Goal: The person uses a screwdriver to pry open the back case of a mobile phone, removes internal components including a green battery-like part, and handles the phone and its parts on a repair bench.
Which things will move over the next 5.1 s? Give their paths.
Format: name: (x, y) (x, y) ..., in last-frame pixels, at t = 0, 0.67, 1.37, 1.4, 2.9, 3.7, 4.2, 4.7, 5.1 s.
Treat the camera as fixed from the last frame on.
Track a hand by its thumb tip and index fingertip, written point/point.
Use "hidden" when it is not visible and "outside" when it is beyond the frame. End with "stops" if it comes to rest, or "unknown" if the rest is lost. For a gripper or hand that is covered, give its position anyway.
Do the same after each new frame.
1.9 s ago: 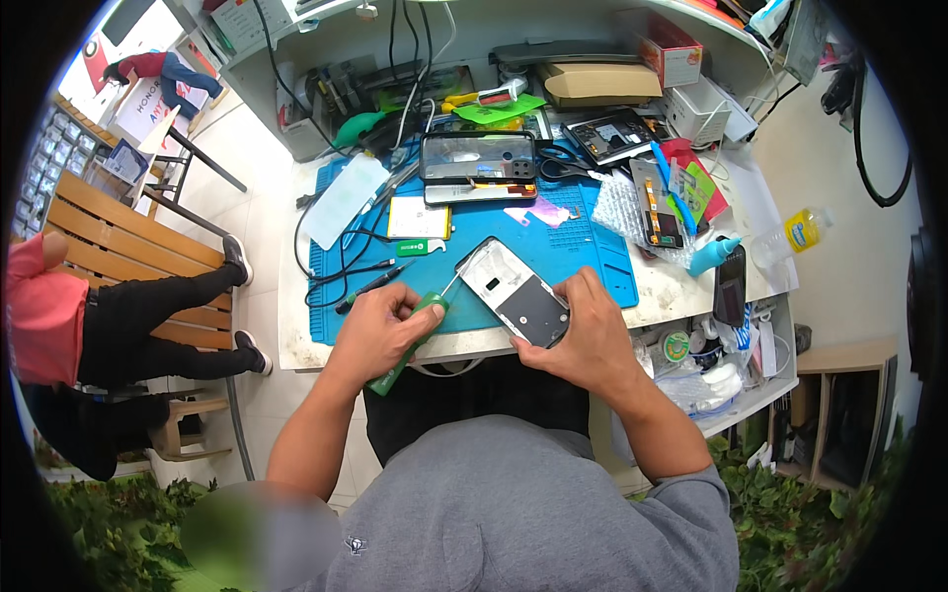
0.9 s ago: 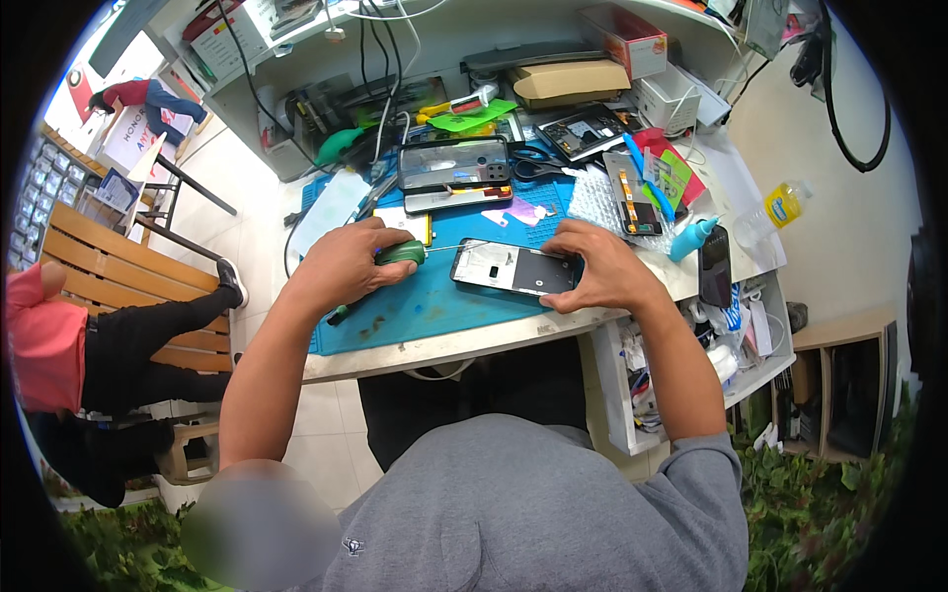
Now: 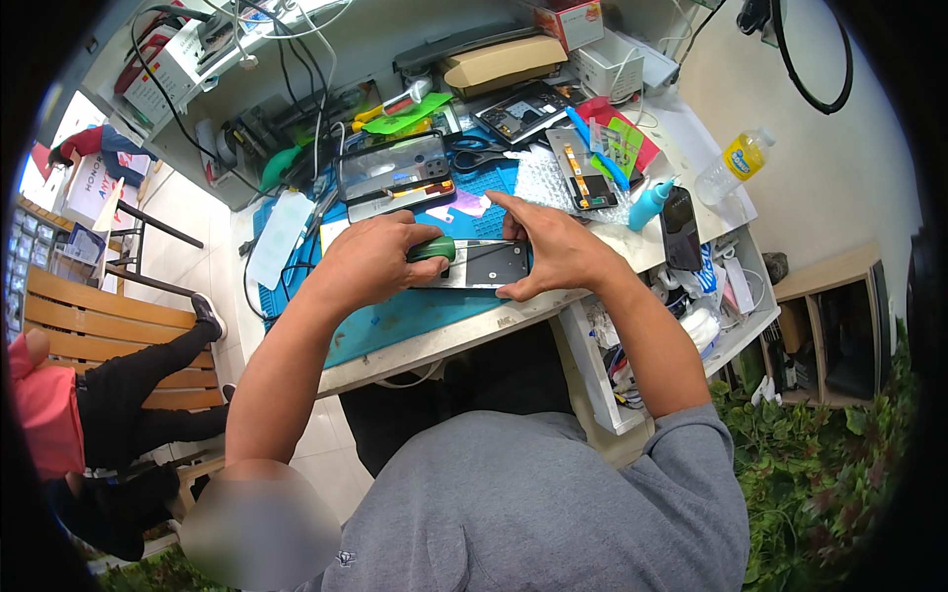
green-handled screwdriver tool: (432, 252) (437, 256) (378, 305) (378, 311) (363, 359) (363, 365) (362, 359) (366, 325) (348, 278)
black and silver phone frame: (471, 265) (472, 266) (458, 263) (458, 263) (464, 268) (463, 286) (462, 287) (463, 286) (470, 277)
left hand: (442, 266)/(434, 237) (444, 268)/(437, 240) (392, 316)/(389, 291) (393, 322)/(390, 297) (376, 351)/(368, 361) (376, 358)/(368, 365) (373, 348)/(367, 363) (380, 310)/(365, 323) (367, 286)/(350, 272)
right hand: (507, 293)/(489, 191) (508, 297)/(492, 190) (486, 289)/(474, 227) (486, 296)/(477, 245) (514, 303)/(518, 242) (495, 332)/(522, 281) (496, 336)/(522, 282) (499, 333)/(523, 283) (513, 315)/(526, 263)

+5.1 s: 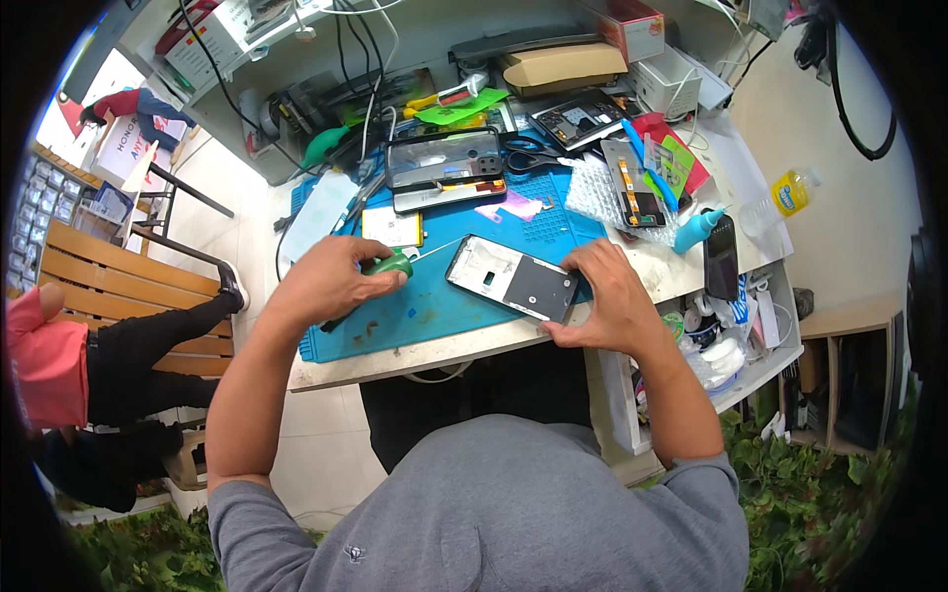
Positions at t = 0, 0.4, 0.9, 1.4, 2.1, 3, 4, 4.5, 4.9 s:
green-handled screwdriver tool: (387, 266) (409, 239) (479, 255) (478, 254) (476, 269) (477, 272) (382, 250) (383, 248) (383, 226)
left hand: (406, 277)/(388, 260) (420, 258)/(417, 228) (482, 273)/(485, 242) (482, 275)/(483, 241) (479, 291)/(481, 257) (485, 291)/(477, 258) (390, 263)/(375, 247) (386, 265)/(383, 236) (376, 245)/(395, 211)

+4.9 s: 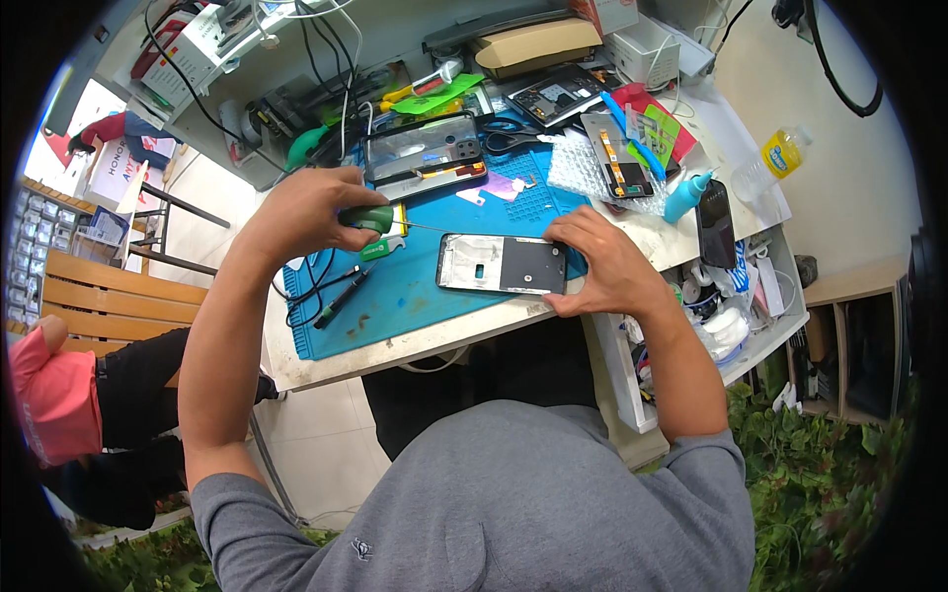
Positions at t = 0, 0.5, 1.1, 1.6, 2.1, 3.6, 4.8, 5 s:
green-handled screwdriver tool: (367, 219) (407, 216) (463, 218) (467, 220) (364, 235) (338, 304) (426, 244) (381, 272)
black and silver phone frame: (502, 265) (501, 263) (499, 262) (498, 263) (499, 263) (476, 258) (507, 273) (515, 272)
left hand: (362, 238)/(378, 203) (403, 236)/(420, 203) (452, 235)/(475, 199) (452, 235)/(478, 201) (365, 256)/(373, 217) (355, 315)/(339, 292) (447, 260)/(442, 237) (386, 278)/(386, 258)
right hand: (553, 296)/(549, 240) (550, 296)/(550, 243) (547, 294)/(551, 239) (546, 294)/(548, 240) (549, 294)/(550, 241) (507, 312)/(527, 261) (498, 269)/(473, 272) (504, 266)/(474, 276)

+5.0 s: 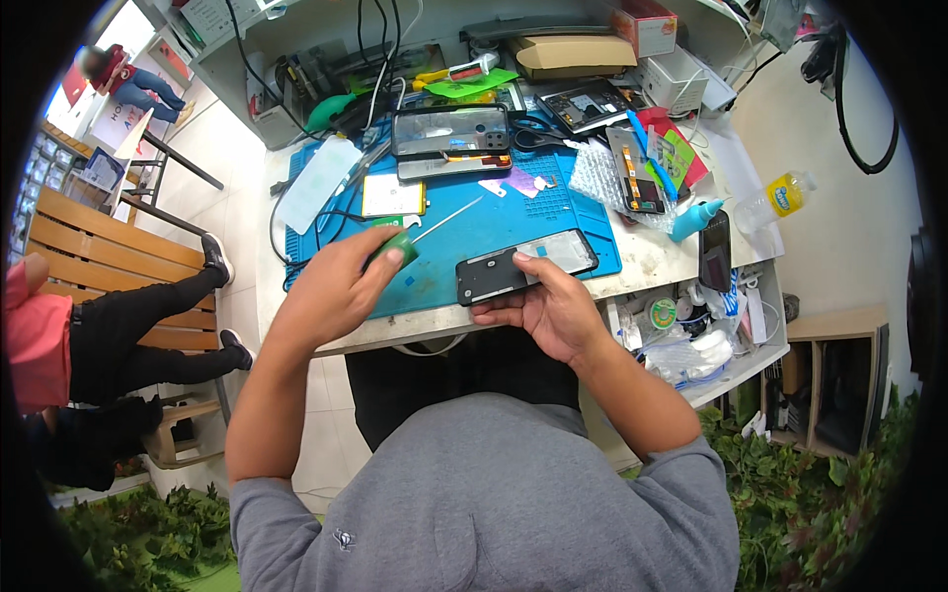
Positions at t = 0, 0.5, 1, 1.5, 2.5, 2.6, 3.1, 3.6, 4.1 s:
green-handled screwdriver tool: (394, 249) (351, 308) (359, 307) (364, 313) (364, 319) (366, 321) (374, 330) (397, 347) (408, 362)
black and silver phone frame: (526, 266) (521, 275) (519, 286) (518, 285) (513, 298) (511, 303) (504, 314) stops
left hand: (400, 254)/(399, 236) (360, 316)/(354, 289) (363, 317)/(357, 288) (368, 323)/(364, 295) (370, 326)/(366, 297) (372, 328)/(369, 300) (383, 337)/(374, 313) (404, 344)/(401, 341) (418, 351)/(413, 349)
right hand: (517, 259)/(484, 265) (518, 265)/(479, 291) (502, 290)/(490, 320) (501, 291)/(492, 318) (495, 301)/(477, 330) (491, 306)/(473, 334) (485, 312)/(457, 339) (484, 313)/(453, 337) (480, 315)/(451, 328)

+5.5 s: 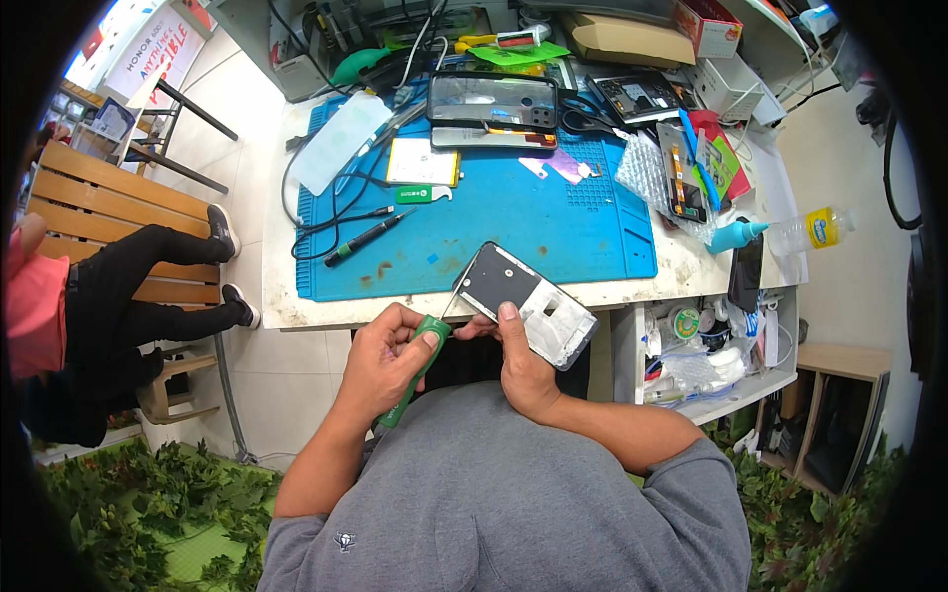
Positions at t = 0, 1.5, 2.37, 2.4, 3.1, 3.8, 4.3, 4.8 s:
green-handled screwdriver tool: (422, 345) (408, 332) (409, 333) (409, 336) (408, 320) (395, 263) (384, 237) (377, 228)
black and silver phone frame: (527, 305) (533, 295) (532, 294) (532, 294) (534, 289) (541, 277) stops
left hand: (434, 333)/(429, 332) (421, 318)/(411, 319) (423, 323)/(413, 323) (421, 325)/(412, 325) (422, 308)/(410, 311) (407, 275)/(397, 251) (395, 253)/(394, 223) (393, 246)/(395, 213)
right hand: (505, 302)/(471, 308) (515, 293)/(486, 314) (514, 292)/(488, 312) (513, 292)/(487, 312) (517, 289)/(492, 314) (529, 279)/(508, 310) stops

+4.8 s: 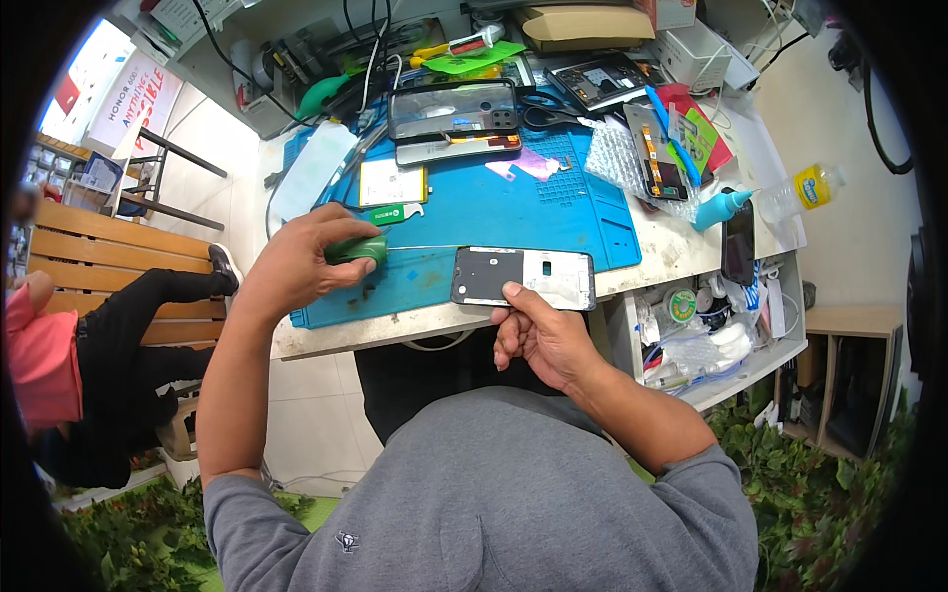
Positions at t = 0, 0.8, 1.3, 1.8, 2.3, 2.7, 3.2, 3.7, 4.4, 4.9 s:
green-handled screwdriver tool: (357, 252) (402, 238) (477, 234) (388, 237) (353, 238) (356, 224) (375, 211) (382, 208) (426, 206) (349, 202)
black and silver phone frame: (523, 278) (523, 277) (522, 278) (522, 278) (523, 278) (523, 279) (523, 279) (522, 280) (515, 281) (493, 246)
left hand: (374, 268)/(373, 235) (411, 257)/(417, 221) (478, 254)/(486, 220) (396, 259)/(404, 223) (358, 256)/(366, 224) (352, 246)/(372, 211) (364, 232)/(391, 199) (374, 230)/(399, 197) (423, 222)/(448, 192) (351, 229)/(358, 173)
right hand: (510, 282)/(496, 313) (511, 281)/(494, 313) (504, 281)/(488, 314) (505, 281)/(489, 314) (510, 281)/(493, 313) (510, 282)/(494, 313) (511, 281)/(496, 313) (509, 282)/(495, 313) (499, 284)/(485, 322) (475, 231)/(462, 287)

